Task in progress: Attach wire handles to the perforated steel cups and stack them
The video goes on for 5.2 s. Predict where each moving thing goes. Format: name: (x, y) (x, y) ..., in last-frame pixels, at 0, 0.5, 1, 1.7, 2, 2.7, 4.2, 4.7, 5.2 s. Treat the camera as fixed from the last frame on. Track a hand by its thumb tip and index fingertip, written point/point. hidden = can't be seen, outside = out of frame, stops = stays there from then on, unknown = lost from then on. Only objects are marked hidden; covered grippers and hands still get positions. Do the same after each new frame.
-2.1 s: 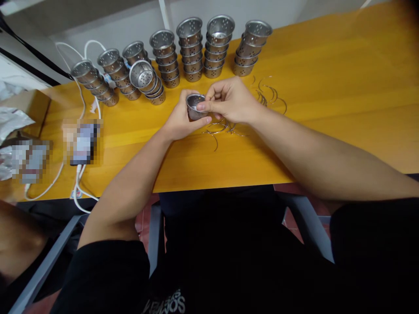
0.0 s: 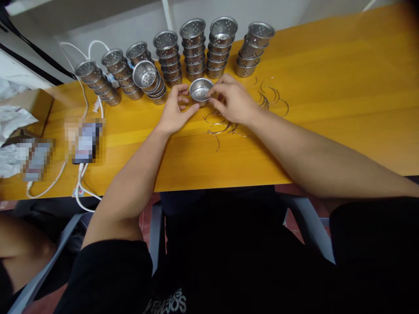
perforated steel cup: (261, 34) (261, 34) (260, 34) (266, 36) (267, 32) (270, 30) (265, 36) hidden hidden
left hand: (199, 108)/(189, 89) (202, 114)/(195, 96) (203, 115)/(198, 99) (203, 120)/(203, 107) stops
right hand: (200, 104)/(206, 100) (202, 101)/(208, 95) (262, 65)/(263, 32) (264, 66)/(258, 53) (259, 66)/(258, 52) (254, 65)/(257, 55) (250, 65)/(258, 57) unknown

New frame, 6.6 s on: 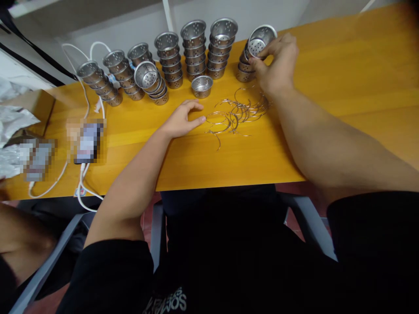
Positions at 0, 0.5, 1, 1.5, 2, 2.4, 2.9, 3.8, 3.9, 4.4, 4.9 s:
perforated steel cup: (264, 36) (271, 23) (216, 80) (202, 102) (199, 96) (198, 96) (192, 98) (192, 96) (191, 97) (189, 93) (194, 94)
perforated steel cup: (255, 49) (258, 41) (257, 49) stops
curved wire handle: hidden hidden hidden hidden hidden hidden (231, 120) (234, 91) (236, 91) (230, 90) (232, 76)
left hand: (202, 121)/(203, 109) (202, 121)/(203, 109) (211, 113)/(202, 87) (216, 115)/(204, 85) (211, 111)/(199, 84) (210, 108)/(199, 82) (204, 104)/(194, 83) (194, 108)/(193, 86) (192, 107)/(193, 86) (193, 103)/(189, 84) (196, 108)/(193, 84)
right hand: (250, 53)/(251, 57) (254, 54)/(253, 52) (198, 119)/(195, 101) (200, 121)/(190, 105) unknown

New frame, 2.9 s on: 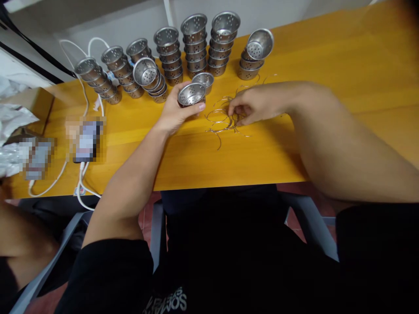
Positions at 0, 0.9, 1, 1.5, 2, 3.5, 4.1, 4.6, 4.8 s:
perforated steel cup: (192, 96) (193, 94) (192, 94) (189, 91) (194, 92) (194, 95) (199, 100) (201, 102) (203, 103)
curved wire handle: (232, 118) (236, 89) (237, 88) (231, 88) (233, 73) (226, 89) (212, 90) (209, 93) (209, 93)
left hand: (204, 102)/(194, 81) (194, 106)/(193, 83) (193, 105)/(193, 84) (193, 101)/(189, 81) (196, 106)/(193, 81) (203, 107)/(196, 87) (206, 115)/(197, 89) (209, 121)/(200, 92) (211, 122)/(202, 93)
right hand: (239, 121)/(231, 118) (229, 82)/(233, 80) (227, 80)/(236, 78) (222, 83)/(229, 87) (231, 73)/(221, 74) (213, 86)/(224, 86) (202, 91)/(210, 90) (203, 96)/(210, 96) (198, 97)/(210, 98)

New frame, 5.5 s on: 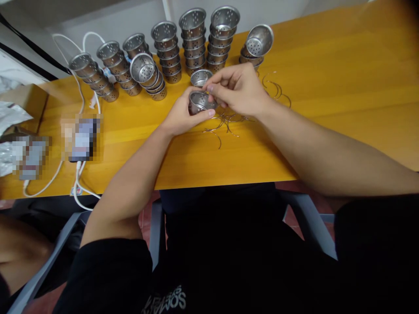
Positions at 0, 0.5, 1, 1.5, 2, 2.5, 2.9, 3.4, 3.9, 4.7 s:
perforated steel cup: (202, 103) (204, 103) (204, 103) (197, 100) (198, 100) (198, 100) (197, 96) (196, 95) (195, 96) (218, 58)
left hand: (211, 119)/(205, 94) (215, 119)/(203, 92) (215, 123)/(204, 92) (208, 116)/(202, 93) (212, 116)/(201, 93) (210, 116)/(201, 92) (207, 116)/(197, 86) (205, 113)/(195, 79) (204, 117)/(195, 83) (204, 110)/(191, 75)
right hand: (196, 90)/(202, 93) (194, 95)/(206, 96) (194, 92)/(202, 95) (204, 107)/(211, 100) (195, 109)/(210, 99) (198, 107)/(210, 102) (200, 99)/(203, 92) (201, 114)/(199, 105) (200, 117)/(195, 108) (217, 78)/(218, 74)

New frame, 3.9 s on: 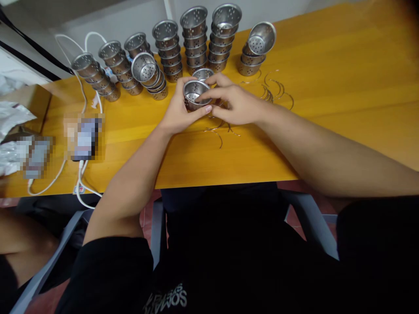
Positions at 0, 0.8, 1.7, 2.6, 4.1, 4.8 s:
perforated steel cup: (202, 74) (202, 74) (198, 82) (207, 86) (206, 91) (202, 88)
perforated steel cup: (196, 95) (219, 57) (211, 66) (210, 72) (208, 78) (209, 79)
left hand: (205, 116)/(197, 82) (205, 109)/(193, 74) (208, 118)/(207, 99) (209, 116)/(206, 92) (209, 116)/(208, 97) (210, 112)/(205, 100)
right hand: (201, 117)/(196, 107) (218, 77)/(219, 73) (217, 78)/(214, 80) (211, 80)/(215, 82) (202, 93)/(215, 84) (211, 96)/(222, 85)

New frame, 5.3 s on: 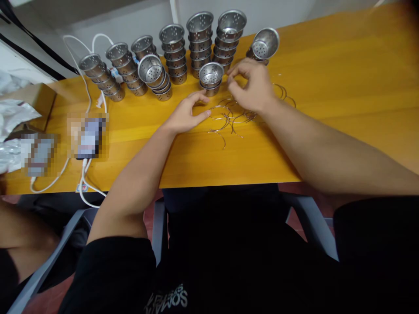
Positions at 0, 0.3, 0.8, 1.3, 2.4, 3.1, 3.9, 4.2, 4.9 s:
perforated steel cup: (265, 44) (265, 44) (266, 41) (264, 21) (202, 91) stops
left hand: (212, 116)/(209, 104) (211, 119)/(212, 107) (213, 121)/(215, 113) (214, 112)/(210, 96) (208, 107)/(198, 78) (210, 109)/(202, 79) (210, 108)/(202, 79) (207, 104)/(203, 78) (205, 107)/(201, 79)
right hand: (228, 87)/(230, 86) (258, 63)/(268, 31) (264, 66)/(261, 55) (262, 51)/(261, 45) (240, 107)/(245, 107) (248, 101)/(247, 102) (244, 98)/(241, 96) (243, 97)/(242, 94) (233, 91)/(232, 93)

